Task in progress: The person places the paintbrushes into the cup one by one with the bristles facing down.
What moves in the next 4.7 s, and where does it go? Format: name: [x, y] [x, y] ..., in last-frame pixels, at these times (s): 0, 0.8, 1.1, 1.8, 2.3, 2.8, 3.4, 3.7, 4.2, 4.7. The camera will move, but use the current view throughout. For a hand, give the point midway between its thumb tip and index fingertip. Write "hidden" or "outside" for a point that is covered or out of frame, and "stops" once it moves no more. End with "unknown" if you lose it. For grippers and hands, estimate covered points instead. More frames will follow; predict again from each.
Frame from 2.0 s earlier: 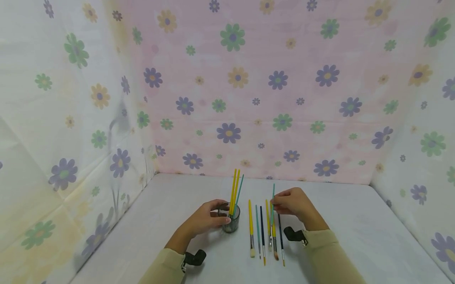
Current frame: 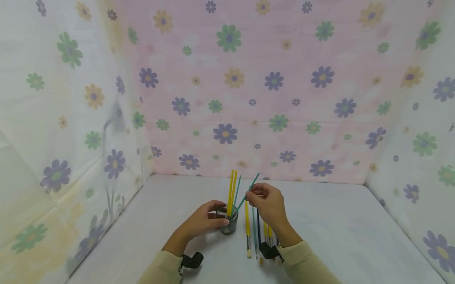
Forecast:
right hand: [243, 191] [236, 198] [236, 199] [249, 193] [265, 194] [275, 204] [274, 219] [272, 220] [273, 220] [273, 215]

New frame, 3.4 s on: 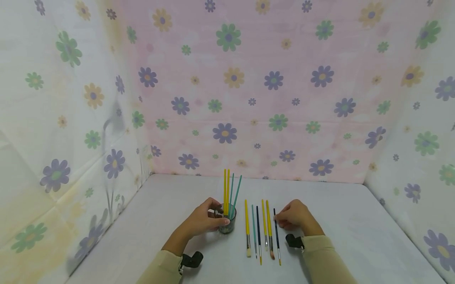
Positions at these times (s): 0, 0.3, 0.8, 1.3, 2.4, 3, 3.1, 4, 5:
thin black paintbrush: [277, 236] [277, 236] [278, 236] [279, 232] [271, 213] [263, 198] [262, 192] [243, 185] [235, 200]
right hand: [274, 218] [272, 219] [272, 220] [273, 215] [268, 197] [261, 182] [260, 180] [241, 174] [233, 189]

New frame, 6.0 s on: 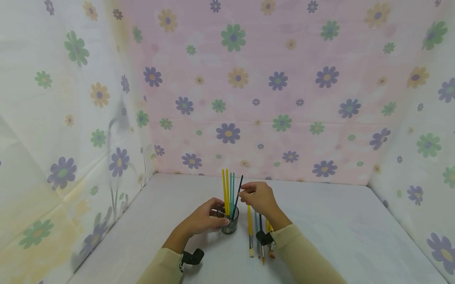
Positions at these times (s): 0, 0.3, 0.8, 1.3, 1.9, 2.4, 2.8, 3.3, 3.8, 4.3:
thick yellow paintbrush with brown bristles: [271, 230] [271, 230] [271, 230] [271, 230] [272, 230] [277, 230] [277, 228] [272, 217] [266, 201] [259, 188]
right hand: [235, 191] [240, 190] [255, 198] [263, 207] [267, 216] [271, 217] [271, 214] [268, 200] [264, 185] [259, 174]

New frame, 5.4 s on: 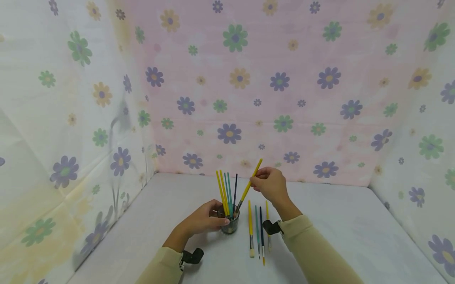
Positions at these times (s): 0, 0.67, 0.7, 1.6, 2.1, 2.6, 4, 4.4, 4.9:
thick yellow paintbrush with brown bristles: [247, 188] [242, 196] stops
right hand: [247, 177] [240, 186] [239, 186] [237, 190] [244, 189] [250, 193] [264, 212] stops

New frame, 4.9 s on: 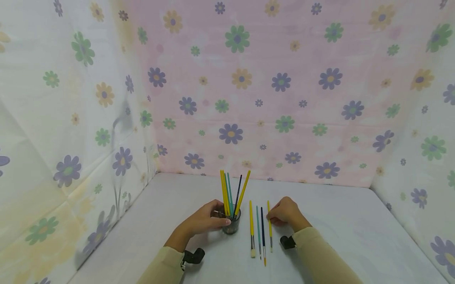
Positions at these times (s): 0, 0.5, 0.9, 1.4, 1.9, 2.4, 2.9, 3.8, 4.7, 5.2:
thin yellow paintbrush: [270, 226] [271, 225] [274, 225] [272, 214] [272, 206] [271, 193] [264, 186] [249, 197] [244, 203] [243, 202]
right hand: [265, 216] [268, 214] [269, 211] [268, 202] [269, 194] [269, 185] [263, 181] [246, 190] [240, 199] [243, 198]

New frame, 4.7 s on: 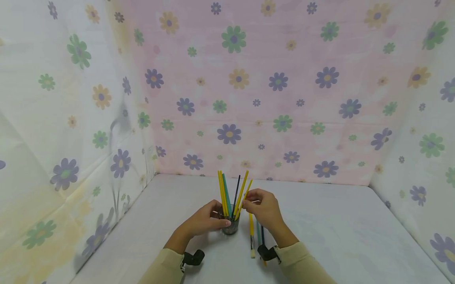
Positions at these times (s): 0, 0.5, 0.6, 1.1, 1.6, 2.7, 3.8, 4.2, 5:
right hand: [239, 199] [242, 198] [244, 197] [252, 198] [260, 205] [259, 221] [261, 222] [260, 223] [263, 217]

